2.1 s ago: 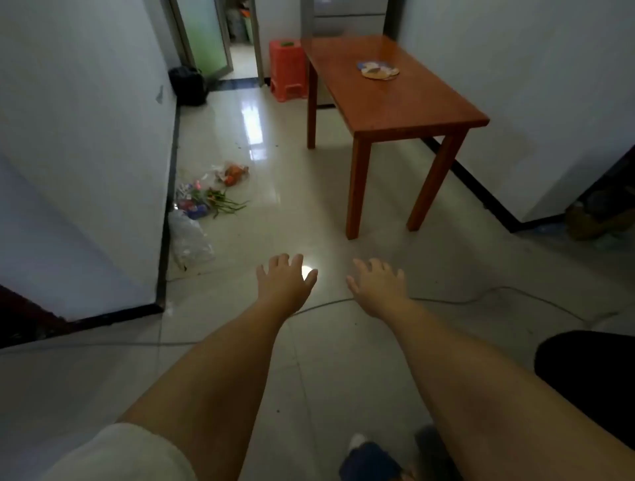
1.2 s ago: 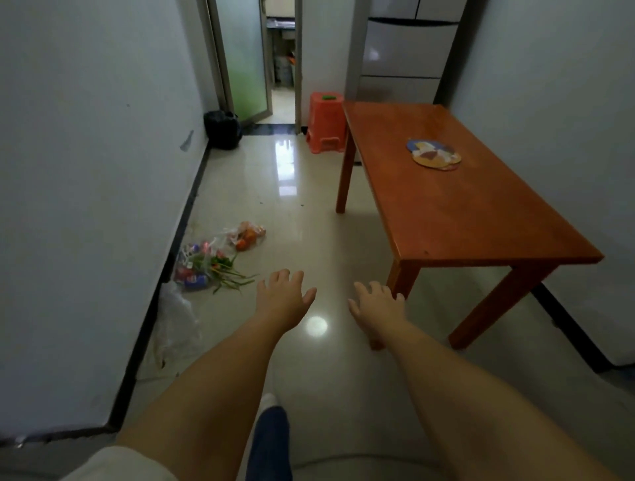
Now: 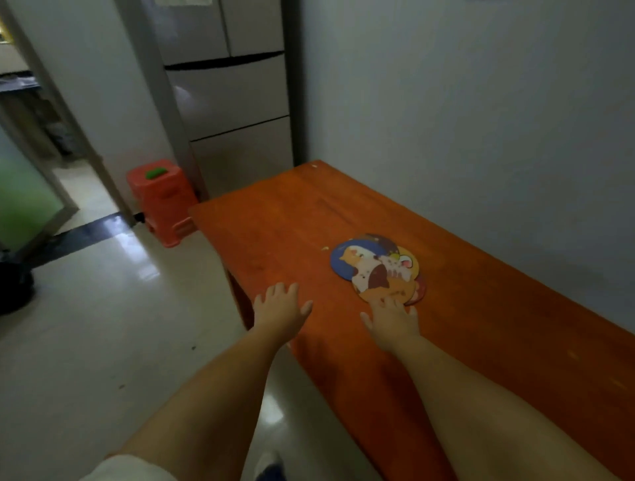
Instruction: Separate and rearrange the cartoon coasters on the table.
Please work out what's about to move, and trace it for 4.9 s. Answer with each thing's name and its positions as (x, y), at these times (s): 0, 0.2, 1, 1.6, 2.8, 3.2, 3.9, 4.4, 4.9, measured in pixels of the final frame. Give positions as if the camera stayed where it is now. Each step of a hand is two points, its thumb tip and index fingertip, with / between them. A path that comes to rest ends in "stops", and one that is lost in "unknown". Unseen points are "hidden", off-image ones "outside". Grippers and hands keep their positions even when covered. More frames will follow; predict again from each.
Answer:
orange cat coaster: (383, 283) (383, 283) (379, 285) (307, 238) (256, 230) stops
blue shiba dog coaster: (357, 259) (357, 259) (357, 259) (357, 259) (357, 259) (356, 260) (365, 274) (413, 376) (410, 380)
left hand: (311, 300)/(295, 283) (336, 273)/(329, 257) (356, 267)/(357, 267) (289, 230)/(288, 225) (259, 215)/(258, 215) (337, 244)/(336, 244) (352, 259)/(341, 251) (394, 342)/(385, 335) (378, 316)/(373, 311)
right hand: (363, 310)/(371, 299) (383, 285)/(391, 274) (411, 288)/(406, 288) (335, 237)/(335, 241) (303, 232)/(312, 237) (384, 263)/(387, 269) (396, 290)/(396, 290) (456, 406)/(460, 411) (453, 369)/(456, 366)

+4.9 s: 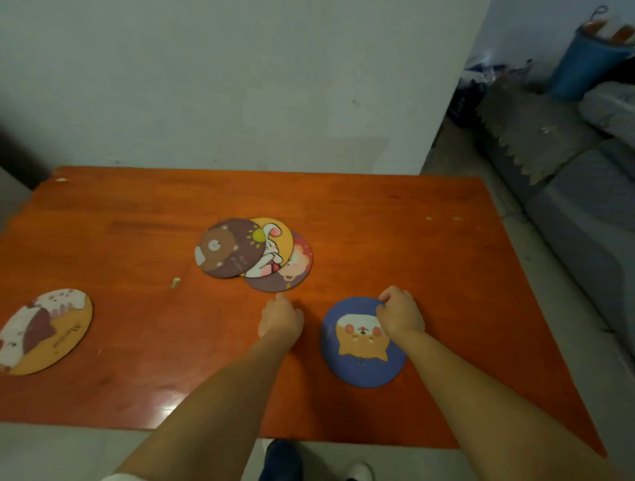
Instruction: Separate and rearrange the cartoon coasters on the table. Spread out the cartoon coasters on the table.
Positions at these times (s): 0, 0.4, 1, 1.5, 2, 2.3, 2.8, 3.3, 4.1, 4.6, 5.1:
brown bear and sun coaster: (230, 248) (235, 250) (243, 240) (415, 274) (604, 316) outside outside (530, 215) (462, 280) (459, 273) (459, 273)
left hand: (294, 310)/(285, 306) (204, 257)/(196, 262) (209, 232)/(212, 236) (378, 256)/(380, 262) (565, 287)/(564, 292) (625, 262)/outside outside (498, 222)/(506, 229) (451, 311)/(463, 311) (425, 231)/(407, 243) (419, 123)/(408, 137)
right hand: (383, 304)/(381, 298) (292, 247)/(291, 253) (272, 233)/(268, 235) (456, 272)/(460, 275) outside outside outside (548, 194)/(555, 192) (444, 249)/(447, 249) (439, 188)/(433, 187) (434, 96)/(431, 99)

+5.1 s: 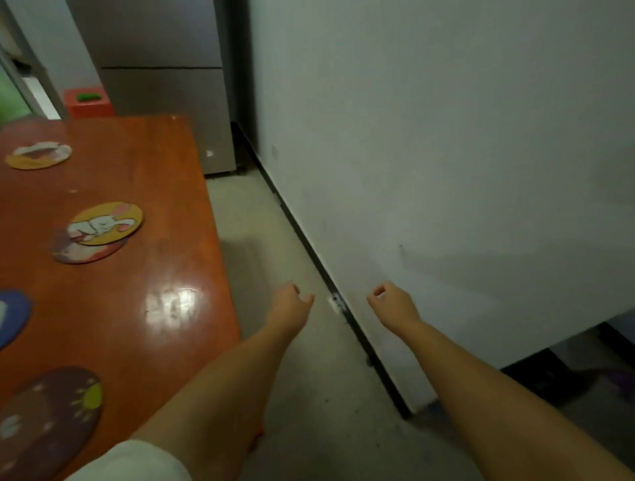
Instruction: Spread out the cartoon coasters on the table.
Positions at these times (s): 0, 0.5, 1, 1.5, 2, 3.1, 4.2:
yellow rabbit coaster: (105, 223) (105, 223) (105, 223) (105, 223) (109, 222) (167, 282) (161, 284)
purple coaster with pink teddy bear: (89, 243) (89, 243) (89, 243) (89, 243) (89, 243) (89, 243) (109, 224)
left hand: (311, 294)/(296, 294) (295, 237)/(280, 242) (185, 208)/(176, 217) (94, 244)/(95, 247) (94, 248)/(97, 258) (159, 320)/(160, 321) (91, 248)/(96, 245)
right hand: (370, 294)/(375, 297) (352, 231)/(355, 235) (238, 184)/(244, 186) (132, 197)/(135, 200) (117, 208)/(118, 198) (158, 265)/(163, 253) (98, 208)/(101, 195)

